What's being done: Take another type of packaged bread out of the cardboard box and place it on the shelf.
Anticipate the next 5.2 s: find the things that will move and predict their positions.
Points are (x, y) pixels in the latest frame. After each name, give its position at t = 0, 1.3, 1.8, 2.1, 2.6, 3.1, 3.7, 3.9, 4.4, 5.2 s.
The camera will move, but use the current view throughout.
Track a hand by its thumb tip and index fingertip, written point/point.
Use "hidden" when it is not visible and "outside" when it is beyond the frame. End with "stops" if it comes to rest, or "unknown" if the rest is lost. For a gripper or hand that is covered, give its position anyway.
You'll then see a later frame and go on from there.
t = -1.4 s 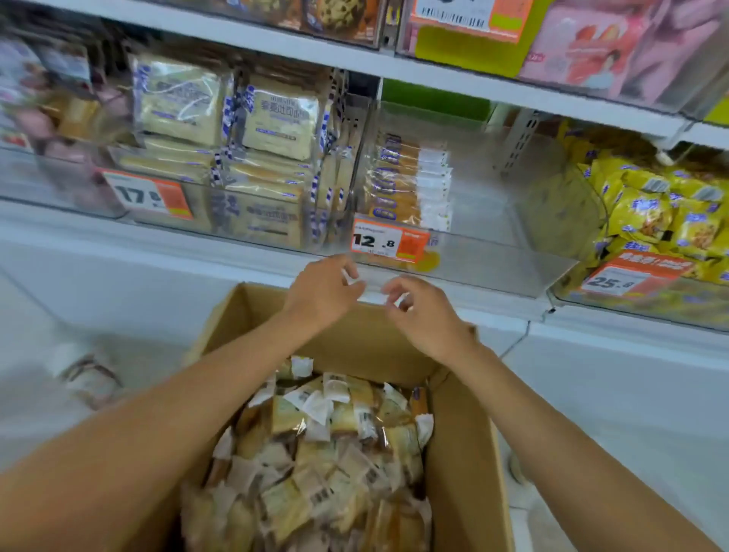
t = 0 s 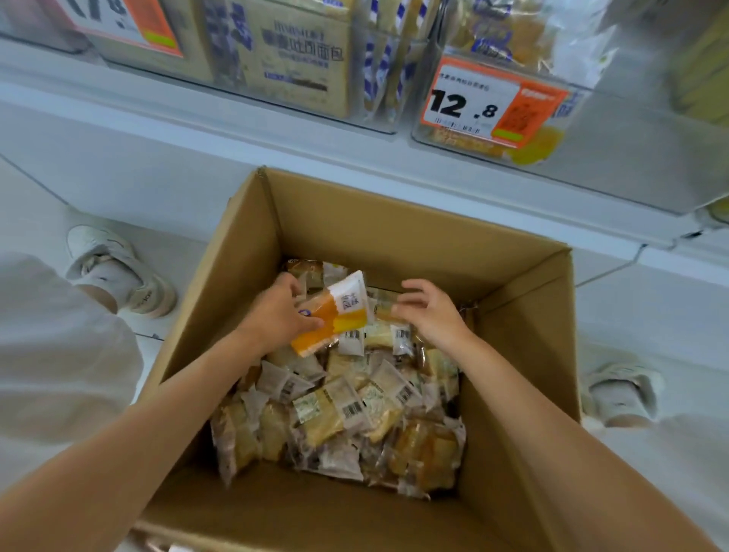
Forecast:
orange and white bread packet: (333, 313) (423, 311) (376, 241) (372, 194) hidden hidden hidden hidden hidden hidden
orange and white bread packet: hidden (488, 343) (474, 225) (440, 189) (612, 59) (679, 15) (615, 19) (608, 15) (605, 18) (620, 9)
left hand: (325, 324)/(304, 300) (422, 289)/(396, 267) (322, 192)/(381, 210) (436, 218)/(407, 172) (624, 127)/outside (595, 40)/outside (610, 26)/outside (611, 25)/outside (612, 22)/outside (369, 275)/(360, 275)
right hand: (390, 306)/(399, 285) (446, 254)/(434, 255) (505, 203)/(482, 223) (466, 188)/(511, 194) (589, 138)/(652, 30) (665, 51)/outside (608, 37)/outside (598, 27)/outside (627, 19)/outside (434, 321)/(427, 307)

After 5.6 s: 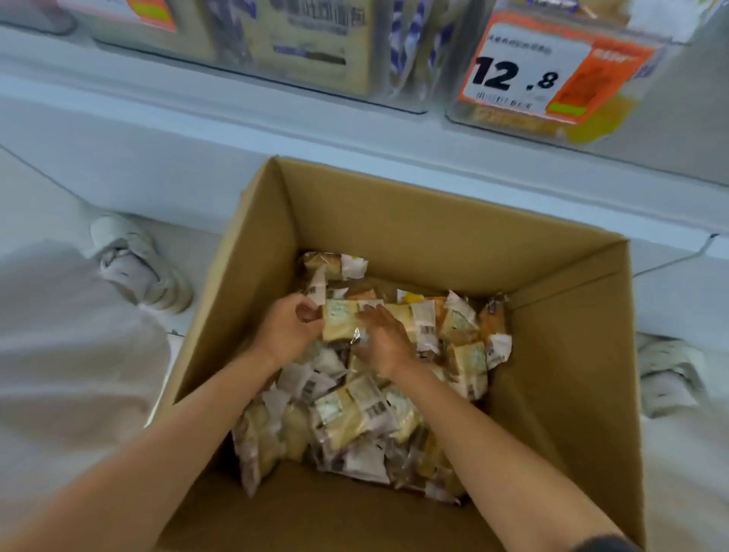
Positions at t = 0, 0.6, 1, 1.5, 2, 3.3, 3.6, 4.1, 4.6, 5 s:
orange and white bread packet: (347, 320) (398, 347) (326, 309) (337, 316) (420, 220) hidden hidden hidden hidden hidden
orange and white bread packet: (412, 324) (412, 324) (412, 324) (366, 365) (462, 264) (661, 23) (681, 3) outside outside outside
left hand: (324, 321)/(319, 313) (370, 312)/(368, 315) (326, 303)/(319, 299) (328, 309)/(327, 300) (450, 221)/(453, 240) outside outside outside (590, 89)/(567, 74) (350, 308)/(343, 305)
right hand: (356, 350)/(357, 318) (400, 327)/(400, 316) (388, 373)/(386, 341) (379, 349)/(398, 370) (503, 268)/(487, 214) (663, 44)/outside (698, 6)/outside (663, 47)/outside (645, 126)/(655, 90) (430, 329)/(428, 316)

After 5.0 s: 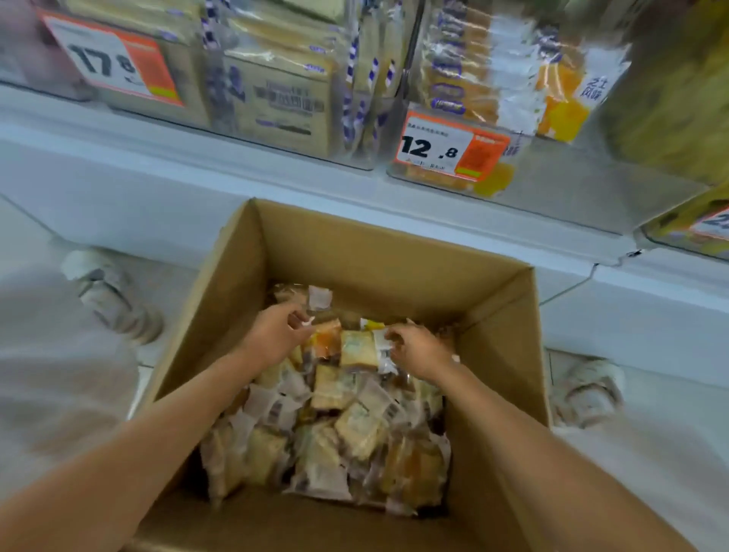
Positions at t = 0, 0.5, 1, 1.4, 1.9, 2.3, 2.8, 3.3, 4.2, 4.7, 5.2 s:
orange and white bread packet: (325, 339) (326, 335) (346, 360) (295, 344) (280, 328) (276, 284) (383, 220) hidden hidden hidden hidden
orange and white bread packet: (366, 349) (366, 349) (354, 373) (346, 389) (372, 313) (338, 305) (404, 286) (651, 66) (546, 124) (566, 113) (578, 121)
left hand: (315, 330)/(309, 327) (310, 349)/(306, 322) (337, 346)/(335, 344) (290, 346)/(286, 346) (278, 322)/(274, 318) (318, 304)/(321, 294) (408, 292)/(403, 260) (556, 97)/outside (538, 83)/(518, 68) (523, 92)/(511, 63) (353, 277)/(345, 274)
right hand: (387, 350)/(385, 339) (356, 330)/(354, 331) (360, 337)/(362, 314) (359, 416)/(370, 371) (377, 302)/(386, 289) (357, 336)/(359, 292) (413, 301)/(447, 193) (640, 121)/(725, 7) (536, 134)/(576, 49) (565, 106)/(601, 32) (415, 316)/(412, 298)

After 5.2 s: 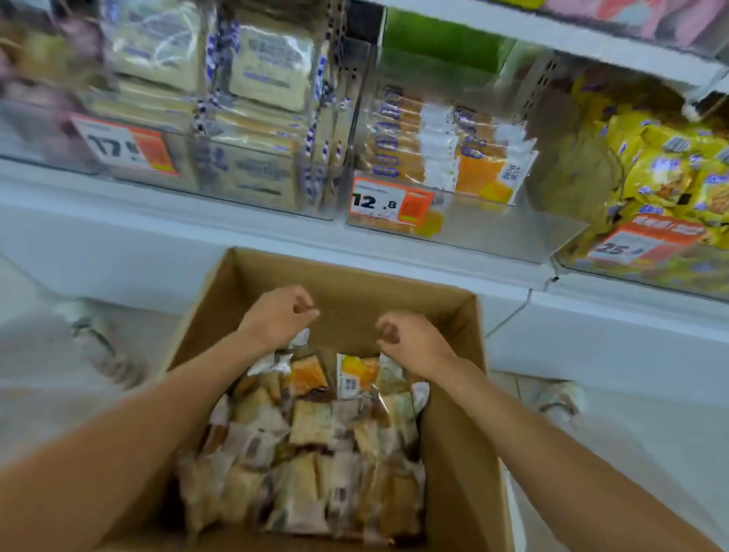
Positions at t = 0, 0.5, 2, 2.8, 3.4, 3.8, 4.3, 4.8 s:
orange and white bread packet: (304, 374) (301, 374) (321, 375) (291, 366) (286, 341) (294, 272) hidden hidden
orange and white bread packet: (376, 437) (376, 437) (376, 437) (370, 437) (335, 374) (350, 305) (524, 149) (493, 188)
left hand: (321, 311)/(314, 309) (272, 383)/(271, 377) (313, 386)/(311, 380) (286, 377)/(285, 365) (297, 325)/(305, 337) (326, 282)/(339, 287) (489, 100)/(466, 115) (475, 172)/(480, 134)
right hand: (377, 343)/(374, 328) (309, 377)/(318, 361) (373, 374)/(378, 360) (366, 424)/(384, 386) (349, 360)/(330, 339) (349, 299)/(365, 227) (520, 166)/(577, 95) (495, 200)/(551, 155)

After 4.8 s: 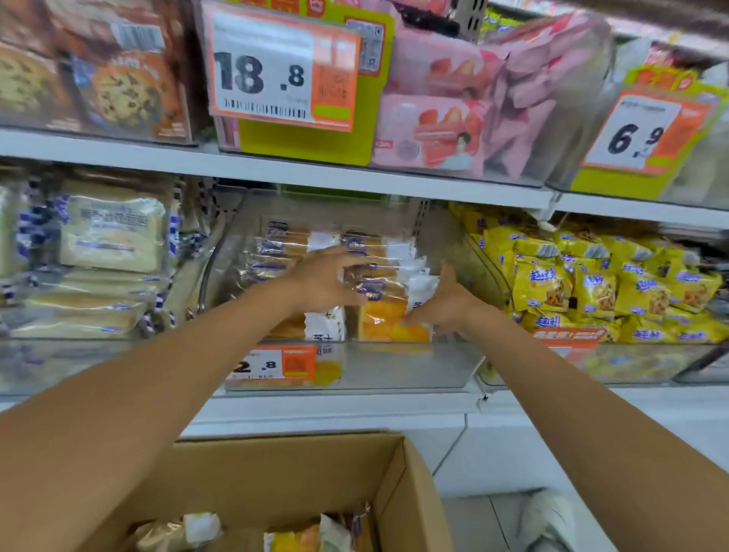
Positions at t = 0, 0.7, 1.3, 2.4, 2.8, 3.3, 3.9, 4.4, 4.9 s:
orange and white bread packet: (394, 310) (387, 315) (385, 333) (385, 333) (385, 333) (385, 333) (385, 333) hidden hidden
orange and white bread packet: outside outside outside outside (216, 549) outside outside hidden hidden
orange and white bread packet: outside outside outside outside outside outside outside (340, 400) (393, 314)
left hand: (369, 298)/(369, 257) (336, 312)/(338, 300) outside outside outside outside outside (325, 394)/(318, 389) (364, 332)/(369, 293)
right hand: (399, 322)/(445, 265) (400, 319)/(406, 269) outside/(323, 550) outside/(234, 519) (254, 535)/(257, 527) outside (230, 532)/outside (343, 428)/(346, 355) (400, 337)/(414, 273)

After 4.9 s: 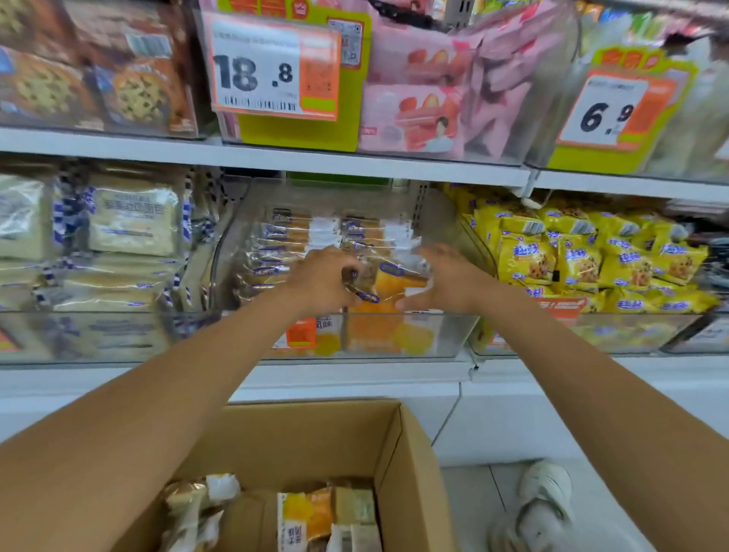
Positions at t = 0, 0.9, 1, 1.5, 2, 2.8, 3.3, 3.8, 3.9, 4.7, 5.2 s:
orange and white bread packet: (390, 291) (387, 321) stops
orange and white bread packet: (355, 518) (355, 518) (355, 518) (355, 518) (342, 510) (196, 551) outside outside outside (240, 425) (410, 245)
orange and white bread packet: (304, 518) (304, 518) (304, 518) (304, 518) (304, 518) (302, 523) (305, 525) (312, 531) (308, 532) (277, 470) (425, 278)
left hand: (361, 306)/(366, 272) (358, 293)/(360, 265) (358, 290)/(357, 257) (238, 491)/(237, 482) outside (187, 523)/(181, 525) (180, 528)/(176, 534) (182, 528)/(178, 535) (183, 527)/(180, 531) (253, 455)/(252, 427) (331, 265)/(323, 237)
right hand: (394, 310)/(409, 252) (378, 285)/(407, 251) (378, 287)/(415, 240) (310, 502)/(313, 475) (319, 539)/(339, 511) (289, 534)/(289, 503) (310, 535)/(291, 509) (293, 542)/(297, 496) (290, 540)/(293, 510) (281, 467)/(335, 372) (404, 304)/(438, 251)

